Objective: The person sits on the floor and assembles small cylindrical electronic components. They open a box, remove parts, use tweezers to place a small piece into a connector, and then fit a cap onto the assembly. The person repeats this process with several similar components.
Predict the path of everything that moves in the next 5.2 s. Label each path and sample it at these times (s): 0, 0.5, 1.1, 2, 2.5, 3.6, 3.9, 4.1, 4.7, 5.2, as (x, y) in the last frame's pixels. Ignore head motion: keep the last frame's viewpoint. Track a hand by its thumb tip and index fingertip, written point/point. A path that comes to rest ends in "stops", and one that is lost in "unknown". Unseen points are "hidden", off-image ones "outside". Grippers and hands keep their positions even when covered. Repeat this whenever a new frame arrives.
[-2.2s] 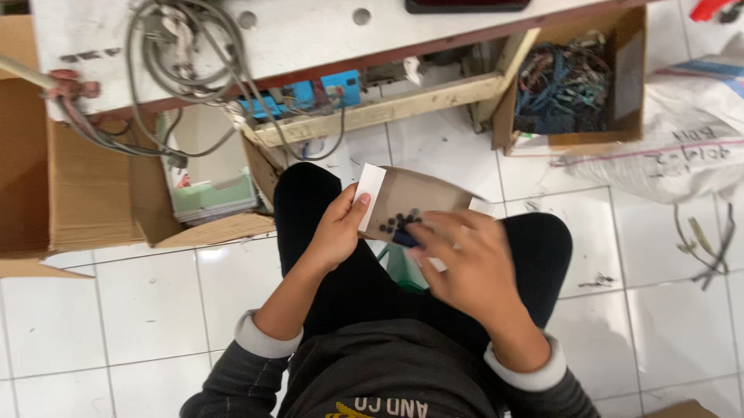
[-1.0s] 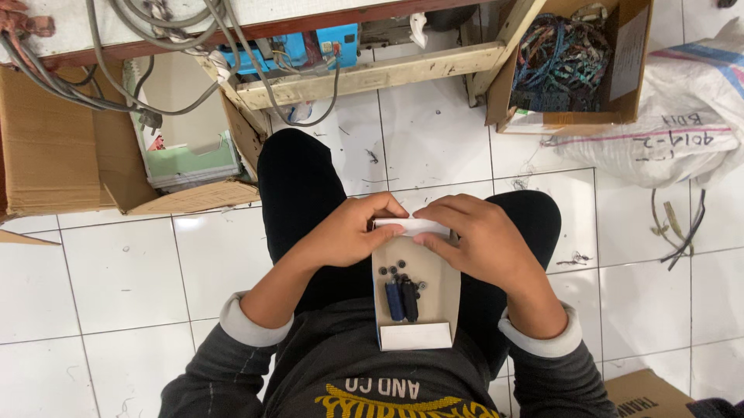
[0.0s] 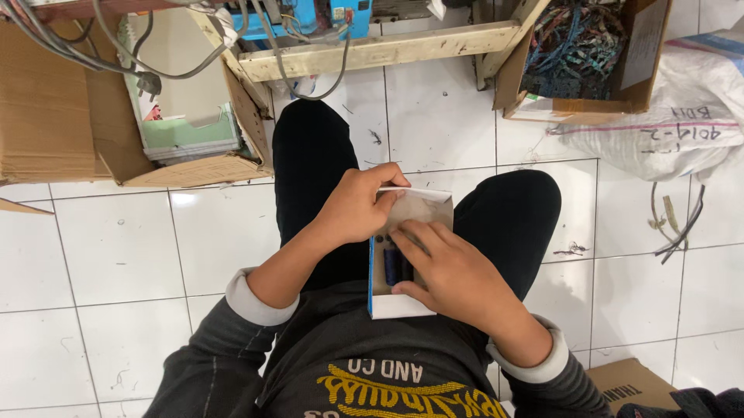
small open cardboard box: (409, 250) (406, 251) (396, 267) (401, 268) (411, 275) (419, 281) (419, 282) (422, 285) (427, 287) (429, 288)
black cylindrical spool: (406, 267) (397, 274) (398, 235) (413, 225) (424, 230) (428, 241) (426, 241) (430, 242) (437, 252) (437, 252)
left hand: (397, 194)/(402, 188) (391, 198)/(401, 191) (391, 201)/(398, 197) (406, 241)/(417, 218) (414, 237)/(421, 223) (418, 246)/(428, 230) (417, 247)/(429, 231) (422, 249)/(434, 232) (427, 256)/(437, 240) (426, 256)/(434, 240)
right hand: (397, 295)/(394, 235) (401, 296)/(392, 255) (389, 256)/(384, 244) (418, 241)/(423, 232) (454, 239)/(459, 233) (438, 257)/(449, 253) (438, 259)/(446, 252) (437, 256)/(449, 252) (456, 266)/(457, 252) (457, 261)/(457, 253)

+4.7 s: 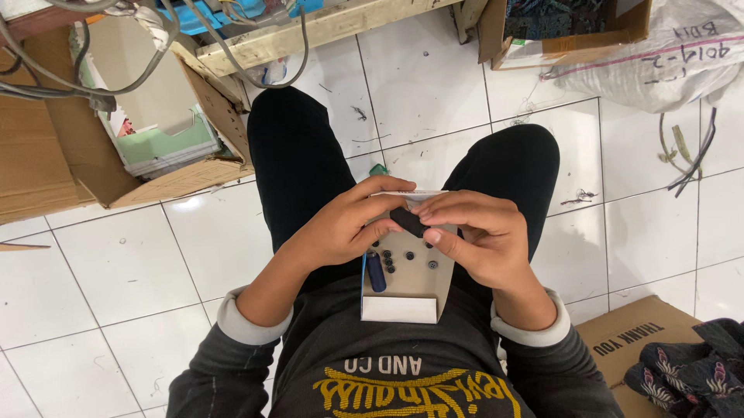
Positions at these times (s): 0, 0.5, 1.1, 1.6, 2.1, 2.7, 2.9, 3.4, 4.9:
small open cardboard box: (405, 259) (407, 259) (406, 264) (406, 266) (406, 267) (404, 271) (404, 276) (407, 281) (391, 284)
black cylindrical spool: (408, 221) (408, 221) (409, 226) (403, 228) (405, 233) (405, 242) (398, 244) (403, 257) (362, 256)
left hand: (400, 227)/(409, 208) (398, 227)/(406, 209) (397, 230)/(411, 210) (393, 231)/(406, 212) (393, 232)/(406, 220) (401, 252)/(414, 223) (395, 257)/(401, 232) (411, 270)/(401, 248) (401, 244)/(368, 261)
right hand: (428, 233)/(426, 218) (428, 228)/(427, 219) (431, 235)/(414, 224) (417, 232)/(402, 223) (412, 253)/(402, 218) (414, 259)/(411, 235) (406, 261)/(407, 235) (424, 265)/(418, 246) outside

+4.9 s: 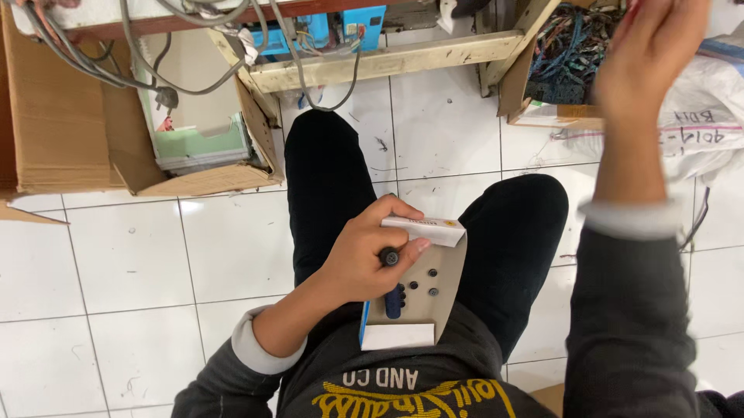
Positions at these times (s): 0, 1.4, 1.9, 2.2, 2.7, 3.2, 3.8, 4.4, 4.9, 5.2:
small open cardboard box: (413, 284) (417, 295) (416, 291) (419, 291) (413, 288) (409, 292) (409, 297) (414, 292) (409, 301) (409, 301)
black cylindrical spool: (389, 257) (416, 261) (416, 253) (410, 253) (408, 253) (414, 263) (416, 264) (410, 266) (404, 269) (405, 270)
red-handled tweezer-like snips: (628, 16) (514, 240) (534, 264) (548, 244) (483, 272) (453, 258) (448, 258) (462, 250) (438, 266) (439, 267)
left hand: (426, 249)/(394, 262) (430, 262)/(424, 262) (427, 259)/(426, 256) (435, 247)/(423, 254) (436, 245)/(415, 260) (437, 257)/(417, 261) (430, 262)/(424, 257) (435, 258)/(421, 260) (429, 275)/(415, 267) (429, 275)/(417, 267)
right hand: (614, 6)/(612, 14) (487, 254)/(487, 243) (460, 255)/(470, 251) (511, 248)/(511, 245) (448, 264)/(459, 255) (436, 268)/(440, 253) (435, 267)/(442, 253) (443, 262)/(454, 247) (424, 276)/(437, 261) (425, 276)/(435, 261)

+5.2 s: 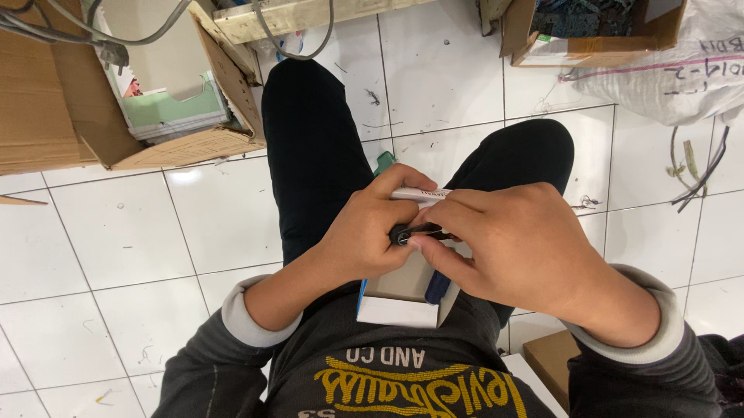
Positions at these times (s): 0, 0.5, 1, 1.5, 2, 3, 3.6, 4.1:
small open cardboard box: (406, 269) (404, 267) (404, 267) (404, 264) (401, 267) (403, 255) (388, 239) (400, 227)
black cylindrical spool: (400, 235) (402, 233) (400, 231) (399, 228) (398, 228) (368, 201) (337, 188) (358, 186)
red-handled tweezer-like snips: (437, 231) (436, 224) (435, 226) (436, 223) (427, 229) (633, 7) hidden hidden
left hand: (427, 239)/(413, 231) (426, 232)/(417, 225) (428, 230)/(407, 229) (430, 219)/(404, 227) (427, 215)/(406, 226) (406, 193)/(379, 216) (375, 169)/(364, 196) (390, 172)/(400, 172)
right hand: (420, 242)/(432, 224) (423, 236)/(440, 218) (427, 238)/(450, 224) (426, 235)/(459, 225) (419, 239)/(442, 223) outside unknown

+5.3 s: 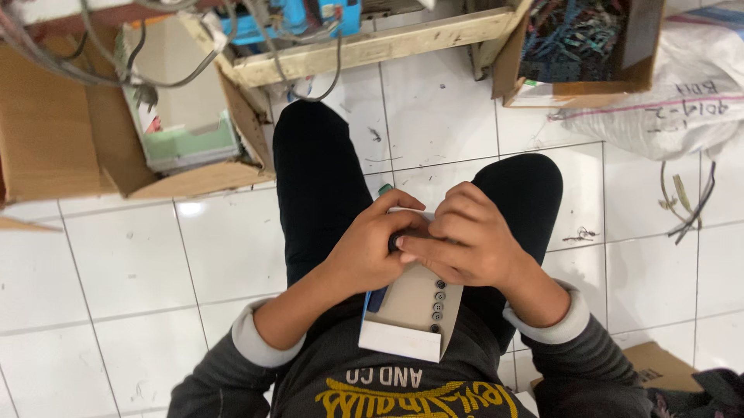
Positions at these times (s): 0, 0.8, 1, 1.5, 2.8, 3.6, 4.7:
small open cardboard box: (410, 294) (413, 279) (413, 279) (416, 278) (425, 271) (413, 262) outside
black cylindrical spool: (399, 242) (423, 234) (427, 235) (433, 247) (443, 251) (415, 226) outside
left hand: (416, 247)/(425, 230) (428, 253)/(424, 229) (429, 254)/(425, 230) (430, 262)/(429, 237) (443, 266)/(434, 244) (413, 231)/(410, 220) outside
right hand: (409, 253)/(401, 244) (437, 247)/(450, 231) (436, 251)/(449, 239) (449, 278)/(455, 258) (463, 268)/(474, 256) (471, 247)/(453, 225) (429, 199)/(414, 195)

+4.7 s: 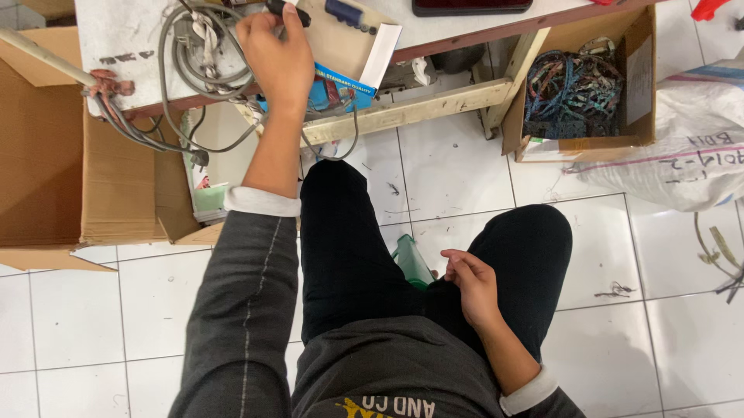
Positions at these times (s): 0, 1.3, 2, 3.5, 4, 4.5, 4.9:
small open cardboard box: (339, 41) (349, 17) (349, 17) hidden hidden hidden hidden
black cylindrical spool: (288, 12) (375, 142) (445, 279) (447, 298) (443, 293) (440, 306) (438, 296)
left hand: outside (377, 140)/(366, 139) (439, 289)/(454, 273) (452, 312)/(459, 294) (440, 303)/(447, 289) (442, 318)/(447, 303) (433, 302)/(440, 291)
right hand: (448, 246)/(434, 243) (454, 251)/(448, 240) (473, 301)/(476, 289) (472, 312)/(469, 300) (461, 312)/(459, 294) (457, 322)/(459, 308) (442, 317)/(460, 306)

